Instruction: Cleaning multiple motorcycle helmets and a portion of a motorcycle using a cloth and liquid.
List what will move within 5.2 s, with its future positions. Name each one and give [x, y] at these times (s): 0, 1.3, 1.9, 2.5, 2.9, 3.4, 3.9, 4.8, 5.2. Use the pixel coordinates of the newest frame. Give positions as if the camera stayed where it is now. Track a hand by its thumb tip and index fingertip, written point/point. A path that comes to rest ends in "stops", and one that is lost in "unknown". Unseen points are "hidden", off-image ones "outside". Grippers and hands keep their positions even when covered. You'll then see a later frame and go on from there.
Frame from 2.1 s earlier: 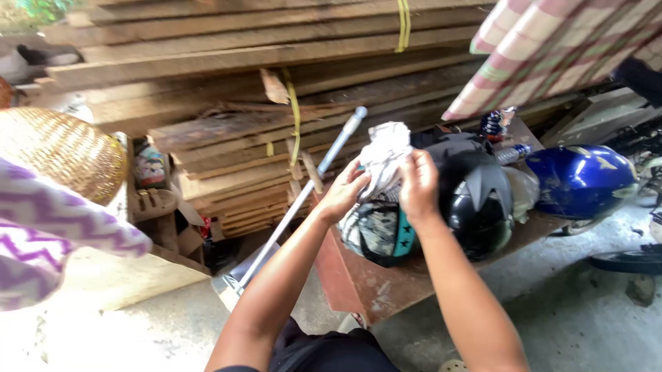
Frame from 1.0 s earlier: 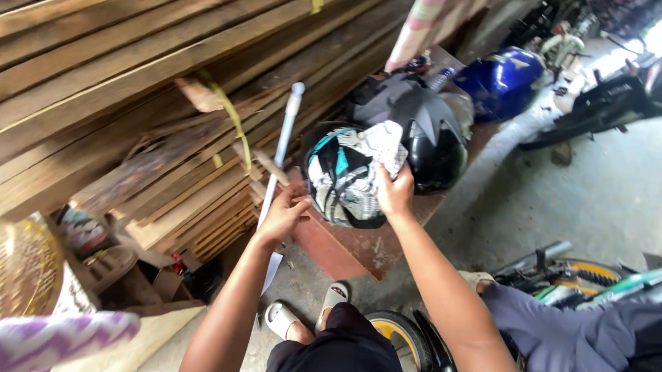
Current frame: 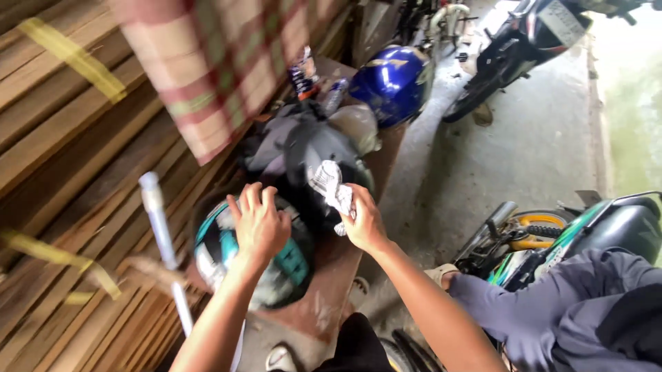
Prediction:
white checkered cloth: [333, 188] [520, 114] [543, 92] [566, 53] [574, 29] [571, 24] [560, 9] [526, 0] outside
left hand: [281, 213]/[272, 190] [470, 110]/[471, 101] [498, 90]/[502, 80] [531, 60]/[534, 47] [531, 47]/[531, 33] [510, 40]/[506, 29] [519, 24]/[516, 12] [526, 9]/[522, 3] [531, 10]/outside
right hand: [341, 209]/[345, 188] [522, 118]/[526, 120] [544, 94]/[548, 96] [567, 56]/[570, 57] [576, 32]/[576, 32] [572, 25]/[572, 25] [561, 11]/[559, 11] [528, 5]/[528, 1] [537, 4]/outside

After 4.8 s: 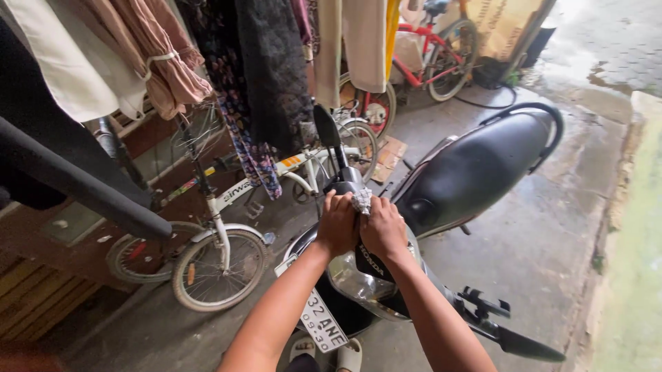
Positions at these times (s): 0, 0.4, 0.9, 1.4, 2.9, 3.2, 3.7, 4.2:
white checkered cloth: [362, 200] [366, 205] [366, 203] [364, 202] [57, 341] outside outside outside
left hand: [363, 217]/[360, 201] [370, 227]/[365, 197] [370, 223]/[366, 194] [365, 231]/[360, 199] outside outside outside outside
right hand: [362, 214]/[370, 200] [368, 225]/[377, 207] [367, 219]/[378, 201] [362, 217]/[373, 206] [87, 352]/[79, 332] outside outside outside

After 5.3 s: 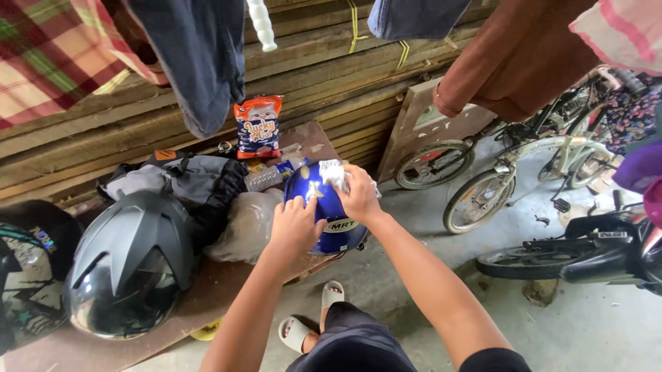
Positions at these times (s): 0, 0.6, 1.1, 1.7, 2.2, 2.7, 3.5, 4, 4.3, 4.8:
white checkered cloth: [334, 174] [347, 160] [327, 179] [334, 179] [334, 165] [365, 189] [370, 192] [336, 164] [336, 155] [329, 180]
glossy blue helmet: [326, 209] [327, 203] [327, 200] [321, 201] [320, 206] [325, 206] [327, 217] [302, 209] [300, 200] [300, 200]
left hand: [324, 224]/[313, 199] [311, 182]/[306, 168] [309, 182]/[307, 166] [310, 179]/[306, 164] [309, 180]/[304, 165] [308, 183]/[304, 169] [319, 219]/[290, 204] [284, 191]/[261, 186] [280, 180]/[259, 175] [283, 179]/[275, 167]
right hand: [331, 187]/[335, 175] [350, 162]/[353, 151] [326, 195]/[329, 186] [330, 196]/[337, 187] [329, 178]/[338, 170] [363, 194]/[365, 188] [363, 195]/[360, 190] [332, 165]/[333, 167] [333, 157]/[335, 159] [326, 194]/[330, 184]

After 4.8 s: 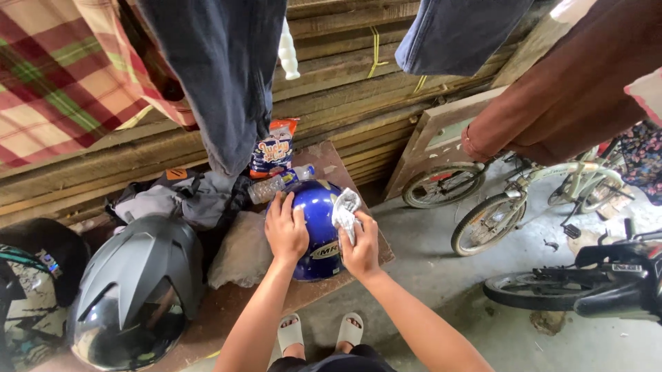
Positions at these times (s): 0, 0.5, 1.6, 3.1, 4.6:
white checkered cloth: [346, 212] [325, 207] [318, 190] [289, 186] [351, 211]
left hand: [298, 208]/[291, 193] [295, 209]/[290, 192] [297, 209]/[291, 194] [295, 211]/[282, 195] [302, 250]/[292, 228]
right hand: [343, 227]/[347, 216] [315, 231]/[321, 213] [317, 207]/[325, 191] [291, 196]/[299, 193] [349, 223]/[346, 216]

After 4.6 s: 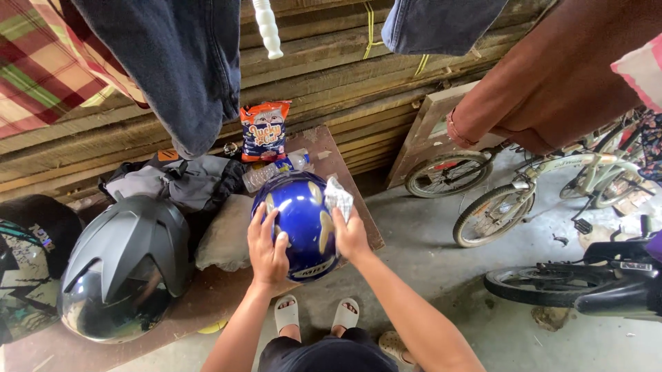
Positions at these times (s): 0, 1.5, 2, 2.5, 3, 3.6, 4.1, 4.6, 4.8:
white checkered cloth: [338, 197] [252, 216] [257, 243] [271, 245] [285, 211] [296, 186] [303, 204] [345, 203] [333, 213]
glossy blue helmet: [297, 226] [255, 250] [262, 240] [261, 237] [265, 238] [262, 242] [269, 239] [285, 257] [273, 256]
left hand: [283, 234]/[275, 211] [228, 242]/[213, 222] [235, 233]/[219, 212] [233, 224]/[221, 206] [237, 223]/[226, 206] [231, 235]/[222, 214] [245, 225]/[234, 205] [270, 259]/[268, 226] [257, 255]/[250, 217]
right hand: [335, 210]/[334, 202] [252, 236]/[250, 210] [249, 274]/[244, 244] [267, 273]/[263, 247] [285, 230]/[283, 212] [294, 193]/[293, 187] [297, 221]/[301, 204] [341, 211]/[338, 209] [329, 225]/[331, 213]

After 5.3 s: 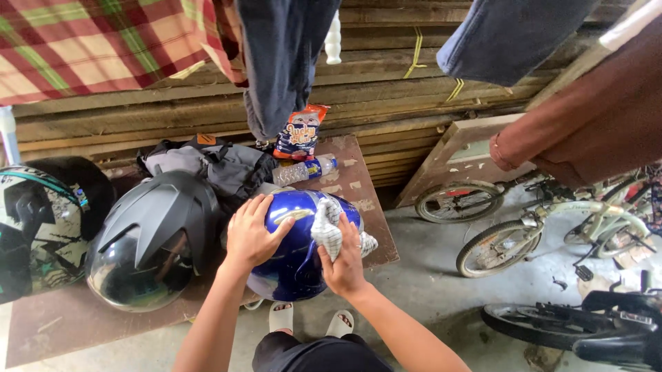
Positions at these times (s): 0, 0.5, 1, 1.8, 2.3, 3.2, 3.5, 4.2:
white checkered cloth: [333, 229] [319, 229] [361, 208] [337, 213] [344, 228] [357, 233] [363, 233] [332, 229]
glossy blue helmet: [301, 244] [297, 246] [296, 244] [294, 256] [289, 254] [307, 255] [306, 244] [297, 239]
left hand: [292, 220]/[269, 195] [286, 217]/[264, 196] [284, 223]/[265, 200] [283, 248]/[273, 212] [280, 242]/[271, 208] [276, 213]/[253, 205] [288, 210]/[270, 187] [287, 205]/[258, 186]
right hand: [322, 246]/[334, 221] [310, 248]/[327, 217] [357, 216]/[358, 210] [334, 225]/[334, 217] [336, 243]/[343, 224] [352, 235]/[348, 239] [357, 236]/[351, 237] [322, 247]/[335, 221]

